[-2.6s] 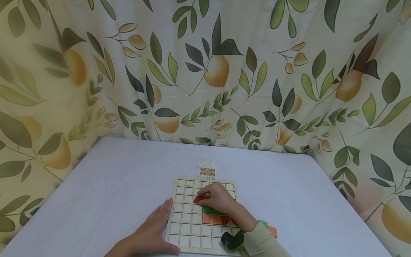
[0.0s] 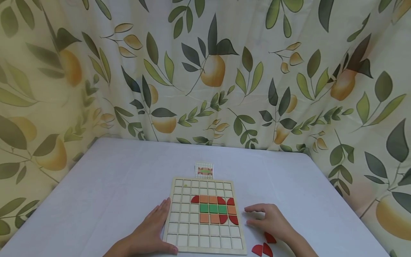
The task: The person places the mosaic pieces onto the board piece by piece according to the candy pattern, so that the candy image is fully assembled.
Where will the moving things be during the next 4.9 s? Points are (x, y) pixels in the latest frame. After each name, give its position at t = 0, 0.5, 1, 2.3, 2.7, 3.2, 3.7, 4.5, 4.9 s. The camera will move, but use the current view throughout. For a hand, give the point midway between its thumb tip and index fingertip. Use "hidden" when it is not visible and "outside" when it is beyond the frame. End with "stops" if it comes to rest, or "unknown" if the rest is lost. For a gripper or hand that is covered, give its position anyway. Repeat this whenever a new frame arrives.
green square mosaic piece: (261, 222) (261, 222) (260, 223) (242, 215) (233, 213) (222, 210) (212, 207) (198, 207) (196, 208)
right hand: (251, 216) (260, 222) (265, 224) (247, 214) (238, 212) (228, 208) (218, 205) (204, 208) (202, 208)

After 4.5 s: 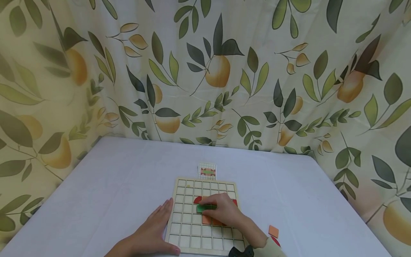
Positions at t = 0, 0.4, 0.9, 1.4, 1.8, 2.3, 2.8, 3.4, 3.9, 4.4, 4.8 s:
red quarter-circle mosaic piece: (260, 253) (260, 253) (260, 253) (260, 253) (260, 253) (260, 253) (260, 253) (260, 253) (260, 252) (256, 239) (257, 234)
right hand: (207, 209) (204, 209) (204, 209) (204, 208) (214, 209) (238, 210) (250, 217) (261, 240) (263, 253) (260, 240) (261, 235)

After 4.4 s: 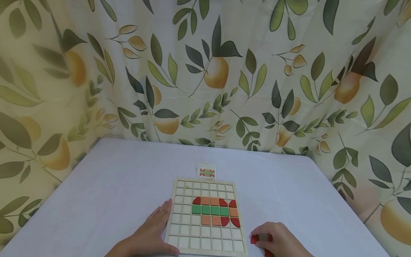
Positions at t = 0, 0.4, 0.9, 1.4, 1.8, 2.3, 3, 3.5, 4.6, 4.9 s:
red quarter-circle mosaic piece: (255, 239) (256, 234) (255, 233) (256, 232) (256, 231) (255, 228) (242, 222) (228, 218) (200, 218) (198, 218)
right hand: (259, 240) (260, 235) (261, 229) (260, 230) (260, 231) (260, 229) (248, 222) (234, 219) (205, 219) (203, 220)

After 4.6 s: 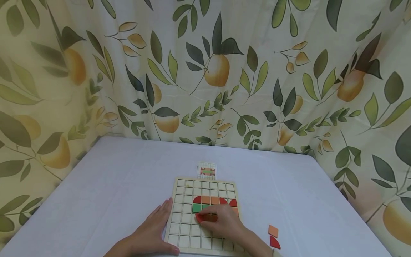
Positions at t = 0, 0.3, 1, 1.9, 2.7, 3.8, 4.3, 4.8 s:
red quarter-circle mosaic piece: (275, 243) (275, 243) (275, 243) (275, 243) hidden (274, 242) (274, 242) (266, 238)
right hand: (205, 219) (203, 219) (202, 219) (215, 219) (240, 222) (278, 244) (280, 246) (271, 241)

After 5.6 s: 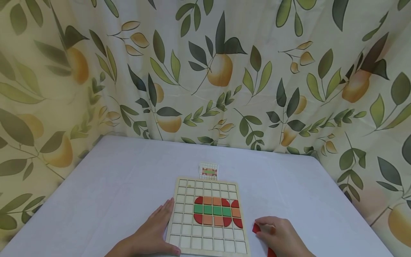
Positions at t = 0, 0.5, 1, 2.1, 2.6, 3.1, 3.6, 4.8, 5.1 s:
red quarter-circle mosaic piece: (256, 228) (256, 227) (247, 217) (221, 201) (204, 201) (198, 198) (193, 199) (188, 199) (189, 199)
right hand: (260, 228) (258, 227) (250, 216) (223, 202) (209, 202) (201, 198) (197, 198) (193, 198) (196, 196)

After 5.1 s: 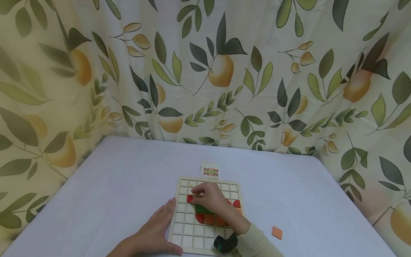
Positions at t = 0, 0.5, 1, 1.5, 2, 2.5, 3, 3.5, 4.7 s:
orange square mosaic piece: (277, 233) (277, 233) (277, 233) (277, 233) (277, 233) (277, 233) (277, 233) (277, 232) (237, 210)
right hand: (198, 196) (217, 202) (238, 203) (254, 210) (268, 219) (279, 226) (280, 232) (281, 231) (243, 209)

